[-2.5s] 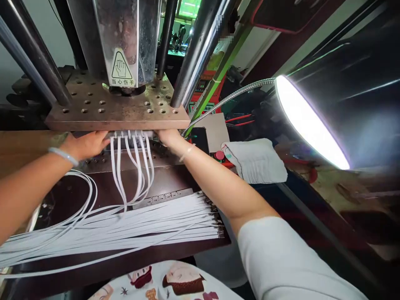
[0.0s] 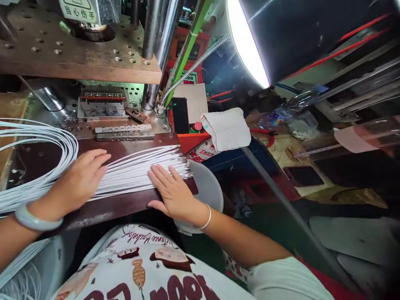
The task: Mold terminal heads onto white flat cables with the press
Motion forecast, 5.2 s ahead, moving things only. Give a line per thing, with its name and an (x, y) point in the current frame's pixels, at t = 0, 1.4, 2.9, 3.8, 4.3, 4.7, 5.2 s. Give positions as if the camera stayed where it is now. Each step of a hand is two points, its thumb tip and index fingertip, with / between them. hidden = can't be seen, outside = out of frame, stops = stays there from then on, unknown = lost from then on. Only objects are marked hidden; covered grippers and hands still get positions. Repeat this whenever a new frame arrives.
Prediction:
small bunch of white flat cables: hidden (135, 151) (68, 133) (115, 155) (122, 178) (120, 182) (125, 186)
slotted metal jig bar: hidden hidden (119, 145) (129, 148) (125, 155) (122, 153) (124, 156)
left hand: (106, 166)/(111, 153) (147, 159)/(130, 159) (111, 108)/(108, 112) unknown
right hand: (144, 203)/(145, 170) (163, 175)/(167, 156) (133, 146)/(129, 142) (131, 144)/(132, 150) (130, 152)/(130, 155) (129, 151)/(129, 157) (127, 157)/(126, 162)

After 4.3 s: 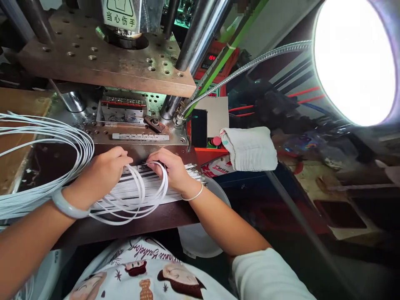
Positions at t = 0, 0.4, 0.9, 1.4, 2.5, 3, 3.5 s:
small bunch of white flat cables: (134, 192) (132, 196) (137, 202) (141, 200) (140, 202) (137, 203) (135, 202)
slotted metal jig bar: (141, 166) (139, 164) (140, 167) (145, 167) (148, 166) (142, 167) (151, 165)
left hand: (123, 160)/(132, 164) (122, 160)/(134, 163) (130, 168)/(138, 175) (132, 169)/(141, 173) (129, 158)/(132, 162) (124, 158)/(124, 162) (125, 169)/(131, 173)
right hand: (147, 164)/(146, 166) (146, 164)/(144, 168) (142, 169)/(140, 173) (154, 161)/(149, 164) (162, 160)/(156, 165) (164, 166)/(155, 168) (188, 164)/(184, 170)

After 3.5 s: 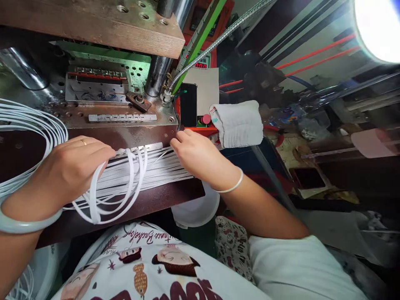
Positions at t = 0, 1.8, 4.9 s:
small bunch of white flat cables: (122, 192) (88, 118) (92, 117)
slotted metal jig bar: (136, 150) (98, 85) hidden
left hand: (106, 157)/(114, 161) (75, 94)/(92, 82) (72, 257)/(79, 239)
right hand: (177, 145)/(173, 152) (120, 94)/(110, 89) (158, 168)/(157, 143)

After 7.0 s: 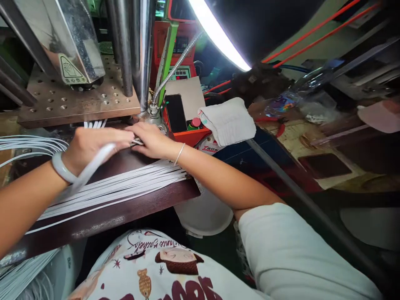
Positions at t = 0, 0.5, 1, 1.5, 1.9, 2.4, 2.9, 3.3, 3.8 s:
small bunch of white flat cables: (97, 160) (92, 153) (126, 188) (125, 193) (132, 193) (131, 191) (132, 193) (116, 197) (124, 197)
slotted metal jig bar: (134, 142) (124, 171) (138, 165) (131, 166) (137, 165) (137, 165) (136, 164) (127, 166) (131, 166)
left hand: (127, 143)/(128, 144) (122, 135)/(124, 135) unknown
right hand: (131, 148)/(128, 142) (126, 153)/(125, 147) (142, 157)/(138, 158) (141, 165)/(132, 168) (149, 158)/(139, 159) (147, 159)/(143, 164) (145, 161)/(139, 166) stops

